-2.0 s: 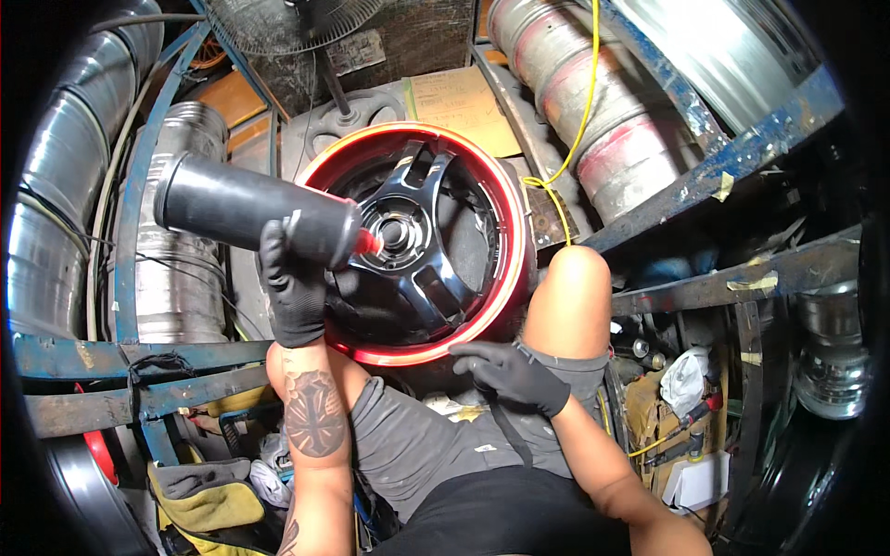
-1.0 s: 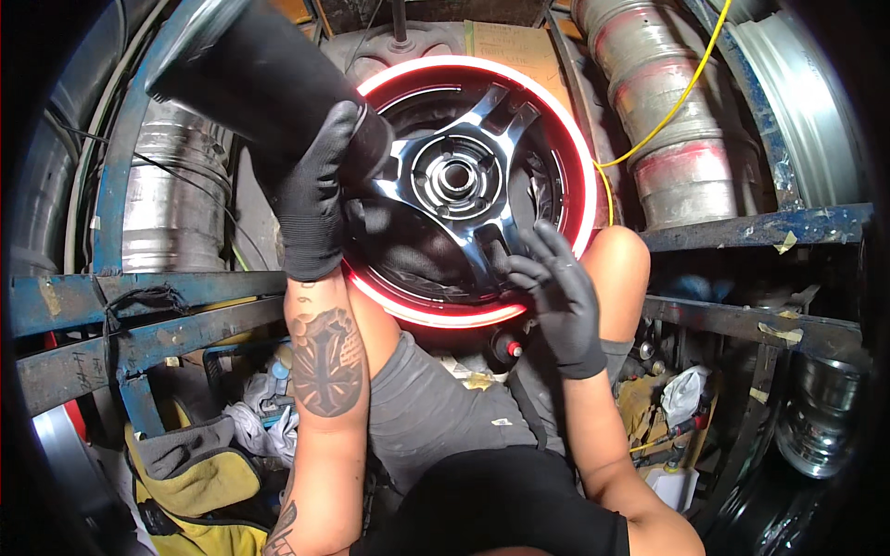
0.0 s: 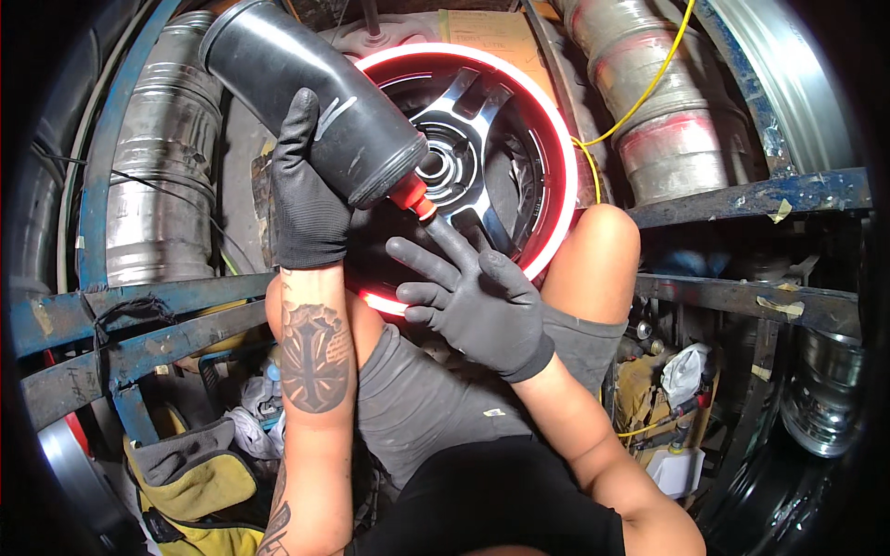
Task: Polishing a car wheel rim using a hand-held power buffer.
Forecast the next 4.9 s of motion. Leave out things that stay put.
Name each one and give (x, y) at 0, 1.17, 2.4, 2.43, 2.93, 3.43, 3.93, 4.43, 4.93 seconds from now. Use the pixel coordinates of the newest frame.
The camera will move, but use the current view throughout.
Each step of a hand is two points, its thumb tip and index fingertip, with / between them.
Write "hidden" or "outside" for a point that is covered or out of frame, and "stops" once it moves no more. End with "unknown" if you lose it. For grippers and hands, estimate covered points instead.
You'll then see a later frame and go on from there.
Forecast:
black squeeze bottle with red nozzle: (317, 106) (283, 131) (314, 124) (312, 124) (308, 115) (305, 121) (307, 113) (281, 99) (286, 113)
left hand: (298, 107)/(332, 92) (272, 147)/(262, 112) (254, 123)/(307, 91) (254, 122)/(310, 91) (267, 122)/(318, 97) (270, 112)/(327, 99) (272, 108)/(327, 101) (301, 95)/(288, 84) (254, 103)/(286, 87)
right hand: (492, 250)/(421, 219) (471, 344)/(470, 295) (494, 330)/(491, 290) (483, 341)/(474, 301) (451, 350)/(449, 302) (460, 264)/(414, 223) (464, 264)/(412, 232) (487, 235)/(461, 207) (468, 258)/(447, 226)

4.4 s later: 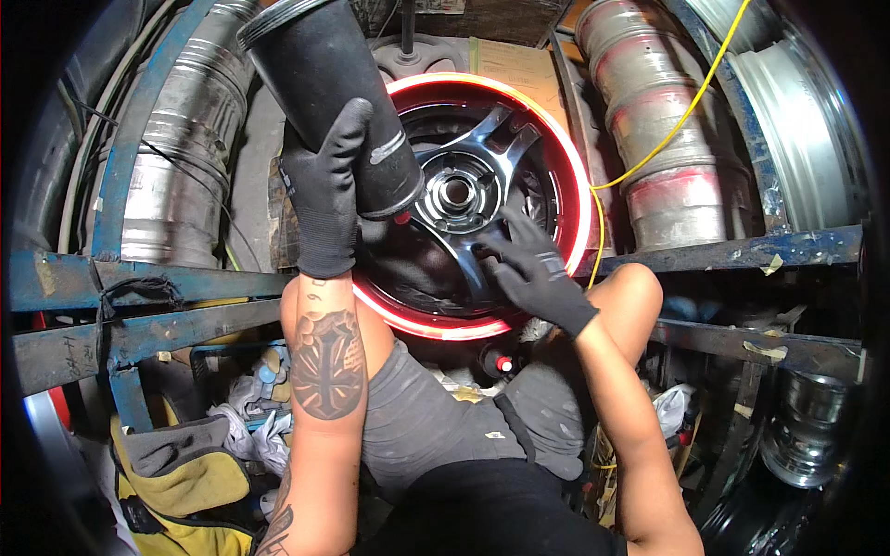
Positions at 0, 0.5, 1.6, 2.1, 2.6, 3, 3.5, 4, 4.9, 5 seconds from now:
black squeeze bottle with red nozzle: (338, 104) (334, 118) (350, 109) (366, 120) (361, 137) (366, 141) (372, 132) (379, 134) (362, 111) (359, 116)
left hand: (362, 105)/(344, 91) (306, 101)/(336, 93) (296, 95)/(332, 77) (327, 112)/(397, 90) (368, 171)/(343, 126) (338, 150)/(383, 123) (404, 122)/(419, 108) (346, 132)/(383, 123) (359, 113)/(364, 98) (341, 113)/(359, 98)
right hand: (503, 266)/(482, 237) (481, 286)/(465, 253) (451, 286)/(450, 246) (480, 281)/(497, 240) (478, 286)/(504, 243) (457, 258)/(450, 226) (441, 255)/(426, 221) (505, 273)/(477, 251) (511, 247)/(508, 212) (507, 257)/(497, 224)

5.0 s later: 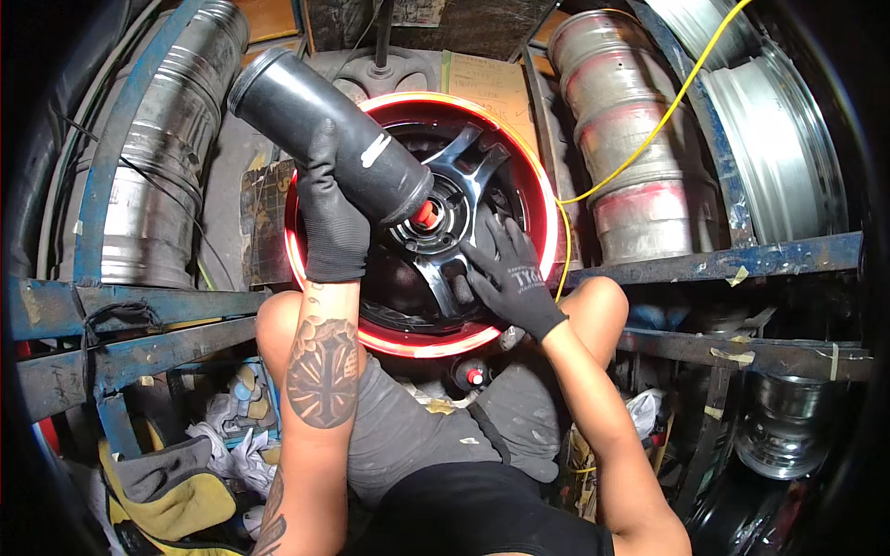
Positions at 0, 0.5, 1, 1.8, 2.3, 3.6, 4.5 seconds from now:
black squeeze bottle with red nozzle: (334, 139) (327, 140) (292, 135) (218, 151) (237, 151) (214, 150) (262, 112)
left hand: (316, 136)/(334, 119) (297, 132)/(322, 120) (259, 121)/(303, 116) (185, 148)/(214, 128) (202, 142)/(231, 127) (173, 146)/(202, 124) (248, 117)/(261, 101)
right hand: (476, 275)/(466, 242) (491, 315)/(479, 281) (442, 254)/(398, 224) (320, 264)/(330, 217) (372, 271)/(385, 213) (351, 216)/(368, 180) (419, 250)/(386, 218)

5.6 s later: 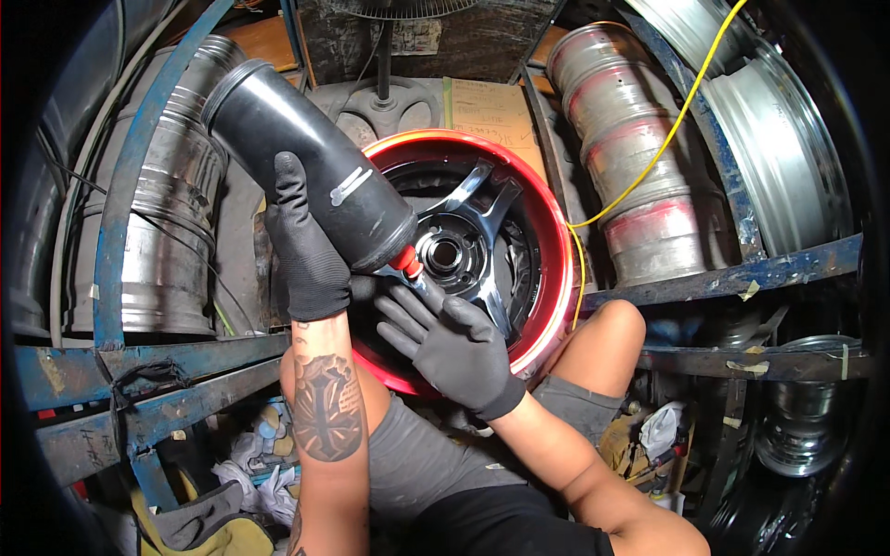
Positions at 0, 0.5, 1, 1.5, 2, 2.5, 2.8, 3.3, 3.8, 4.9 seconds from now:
black squeeze bottle with red nozzle: (311, 167) (313, 154) (300, 170) (298, 185) (307, 182) (277, 190) (241, 240) (197, 379) hidden hidden
red and black power buffer: hidden hidden hidden hidden hidden hidden hidden (675, 460) (656, 452) (574, 473)
left hand: (278, 159)/(314, 148) (297, 169)/(305, 144) (261, 165)/(295, 144) (260, 174)/(300, 161) (271, 173)/(307, 161) (228, 197)/(263, 162) (192, 231)/(229, 197) (297, 313)/(296, 292) (306, 446)/(298, 442) (446, 479)/(434, 455)
right hand: (453, 299)/(407, 268) (519, 211)/(516, 179) (518, 209)/(518, 177) (476, 236)/(468, 204) (436, 299)/(400, 275) (496, 238)/(487, 208) (510, 320)/(495, 293) (630, 441)/(633, 425) (664, 431)/(667, 434) (555, 482)/(590, 421)

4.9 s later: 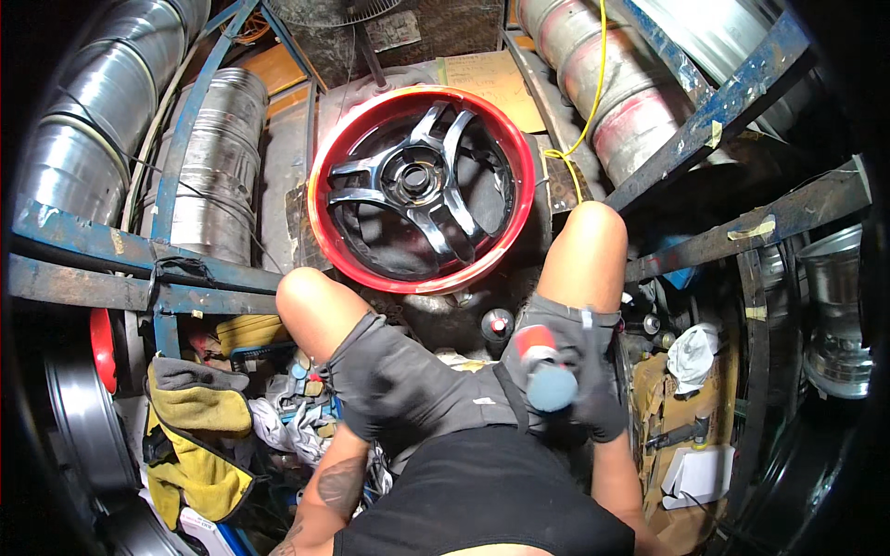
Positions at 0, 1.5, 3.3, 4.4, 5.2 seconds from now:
red and black power buffer: (542, 364) (537, 373) (471, 255) (451, 271) (400, 271)
left hand: (414, 370)/(390, 332) (546, 397)/(560, 386) (484, 233)/(545, 249) (480, 268)/(513, 271) (438, 287)/(458, 279)
right hand: (539, 390)/(572, 316) (555, 357)/(523, 337) (497, 278)/(490, 267) (476, 298)/(475, 275) (429, 292)/(420, 259)

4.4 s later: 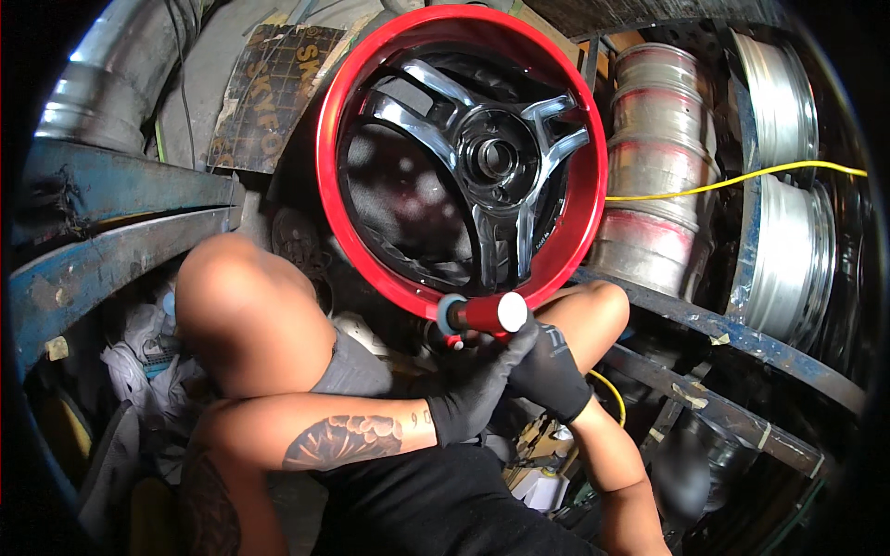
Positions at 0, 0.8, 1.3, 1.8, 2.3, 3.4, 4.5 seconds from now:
red and black power buffer: (487, 314) (436, 300) (495, 325) (527, 316) (492, 325) (411, 296) (506, 321)
left hand: (525, 332)/(524, 325) (467, 328)/(470, 308) (521, 354)/(523, 346) (547, 347)/(548, 343) (507, 357)/(510, 350) (436, 320)/(450, 307) (514, 363)/(510, 343)
right hand: (489, 347)/(494, 317) (452, 328)/(456, 278) (490, 354)/(511, 313) (517, 340)/(529, 322) (489, 349)/(515, 308) (432, 328)/(437, 274) (501, 345)/(520, 318)

